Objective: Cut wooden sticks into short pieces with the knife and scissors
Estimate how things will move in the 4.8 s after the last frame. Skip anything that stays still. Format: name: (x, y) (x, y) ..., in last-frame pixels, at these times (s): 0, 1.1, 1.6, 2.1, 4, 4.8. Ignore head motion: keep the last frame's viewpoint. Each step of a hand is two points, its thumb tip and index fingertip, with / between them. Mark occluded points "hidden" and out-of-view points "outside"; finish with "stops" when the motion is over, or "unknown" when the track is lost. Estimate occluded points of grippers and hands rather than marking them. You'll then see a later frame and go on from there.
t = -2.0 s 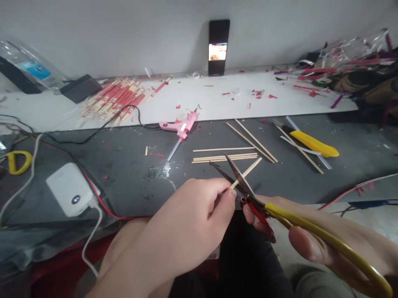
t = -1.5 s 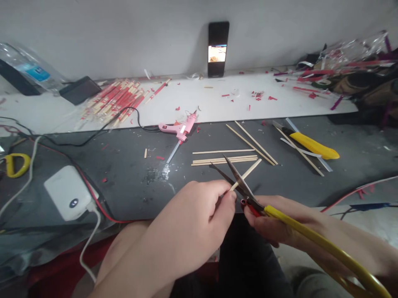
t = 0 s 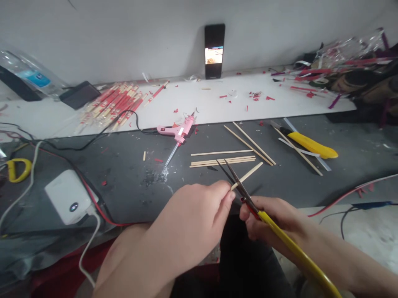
scissors with yellow and red handles: (267, 219) (255, 186) (254, 186) (264, 192) hidden (275, 191)
wooden stick: (239, 181) (228, 163) (228, 163) (233, 166) (237, 168) (237, 169)
left hand: (230, 193)/(219, 212) (223, 166)/(220, 179) (223, 167)/(220, 178) (229, 171)/(225, 185) (224, 185)/(227, 186) (230, 182)/(229, 191)
right hand: (247, 219)/(260, 231) (245, 198)/(258, 211) (247, 201)/(257, 210) (252, 206)/(268, 220) unknown

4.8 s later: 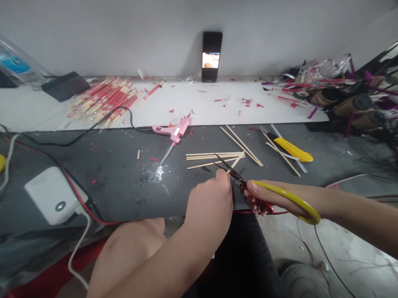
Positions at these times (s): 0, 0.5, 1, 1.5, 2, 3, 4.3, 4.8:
scissors with yellow and red handles: (262, 189) (258, 194) (252, 191) (251, 191) (253, 190) (257, 187) (248, 188) (248, 184)
wooden stick: (230, 170) (229, 171) (226, 169) (225, 169) (224, 168) (225, 169) (220, 168) (220, 165)
left hand: (224, 181)/(223, 189) (222, 181)/(221, 190) (222, 176)/(219, 185) (220, 176)/(218, 185) (221, 171)/(219, 189) (223, 175)/(220, 188) (219, 171)/(217, 190) (218, 172)/(214, 182)
right hand: (246, 186)/(257, 208) (248, 200)/(262, 202) (247, 200)/(258, 201) (249, 201)/(258, 201) (244, 199)/(258, 202) (236, 187)/(251, 206) (246, 197)/(255, 197) (243, 195)/(253, 201)

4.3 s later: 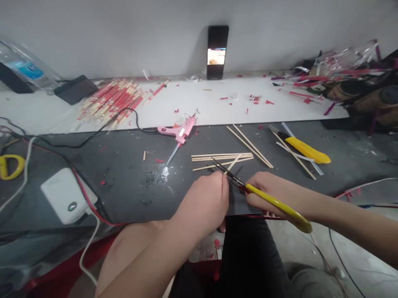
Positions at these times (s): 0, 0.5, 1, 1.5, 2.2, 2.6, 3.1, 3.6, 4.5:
left hand: (226, 174)/(224, 194) (224, 175)/(220, 185) (222, 174)/(219, 188) (224, 174)/(218, 190) (225, 172)/(220, 191) (225, 172)/(220, 191) (224, 172)/(221, 192) (225, 175)/(221, 190) (222, 175)/(218, 184)

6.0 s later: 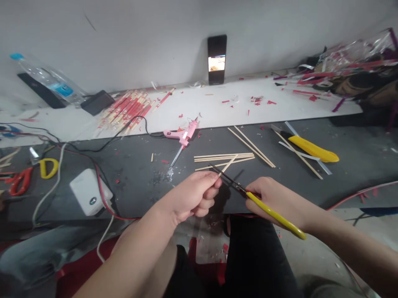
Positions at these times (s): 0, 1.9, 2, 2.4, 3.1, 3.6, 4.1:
scissors with yellow and red handles: (255, 199) (369, 150) stops
yellow and black utility knife: (307, 147) (334, 162) (294, 195) (249, 196) (247, 195) (243, 191) (246, 193)
wooden stick: (221, 172) (230, 182) (232, 181) (233, 182) (232, 182) (235, 180) (237, 179)
left hand: (219, 172)/(216, 187) (221, 187)/(223, 193) (223, 189)/(223, 196) (225, 189)/(222, 198) (226, 185)/(223, 195) (228, 184)/(227, 191) (230, 185)/(227, 192)
right hand: (252, 204)/(265, 203) (333, 155)/(320, 165) (287, 188)/(284, 190) (246, 198)/(251, 206) (244, 198)/(250, 207) (252, 203)/(247, 207) (259, 207)/(251, 210)

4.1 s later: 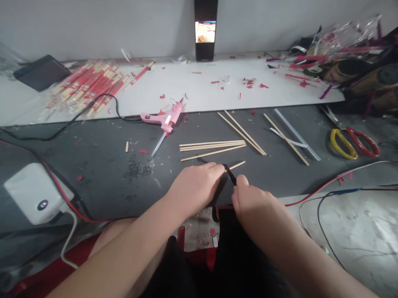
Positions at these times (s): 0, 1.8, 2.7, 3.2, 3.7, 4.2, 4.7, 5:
yellow and black utility knife: (236, 184) (236, 188) (233, 183) (233, 182) (235, 183) (234, 183) (296, 147) (296, 148)
wooden stick: (226, 170) (225, 172) (229, 170) (228, 169) (225, 170) (224, 169) (215, 165) (214, 159)
left hand: (219, 176)/(216, 184) (219, 174)/(216, 184) (219, 178)/(217, 181) (216, 177)/(216, 182) (220, 174)/(217, 181) (222, 171)/(218, 179) (204, 165)/(207, 171) (202, 161)/(207, 166)
right hand: (248, 197)/(240, 200) (241, 196)/(239, 198) (236, 189)/(234, 190) (245, 194)/(237, 193) (241, 193)/(238, 198) (238, 191)/(237, 195) (286, 142)/(295, 150) (252, 144)/(252, 124)

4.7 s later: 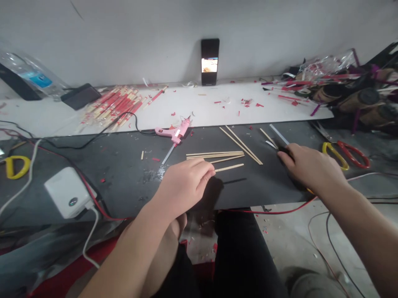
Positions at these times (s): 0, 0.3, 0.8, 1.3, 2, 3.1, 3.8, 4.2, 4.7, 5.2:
wooden stick: (218, 171) (217, 166) (219, 174) (222, 175) (218, 179) (191, 172) (206, 170) (204, 177) (203, 179) (212, 170)
short wooden stick piece: hidden hidden hidden hidden hidden (230, 154) (213, 160) (213, 162) (210, 164) (215, 173)
left hand: (208, 170)/(211, 176) (206, 167)/(211, 172) (214, 175)/(214, 181) (217, 175)/(215, 181) (213, 180)/(206, 190) (189, 146)/(190, 149) (215, 156)/(215, 156) (217, 158)/(218, 161) (216, 155)/(216, 161) (210, 149)/(210, 154)
right hand: (280, 153)/(290, 160) (248, 153)/(248, 138) (226, 178)/(221, 171) (227, 176)/(228, 181) (224, 179)/(230, 186) (231, 149)/(229, 146) (212, 167)/(213, 165) (210, 166)/(208, 168) (209, 171)/(206, 169) (210, 168)/(207, 177)

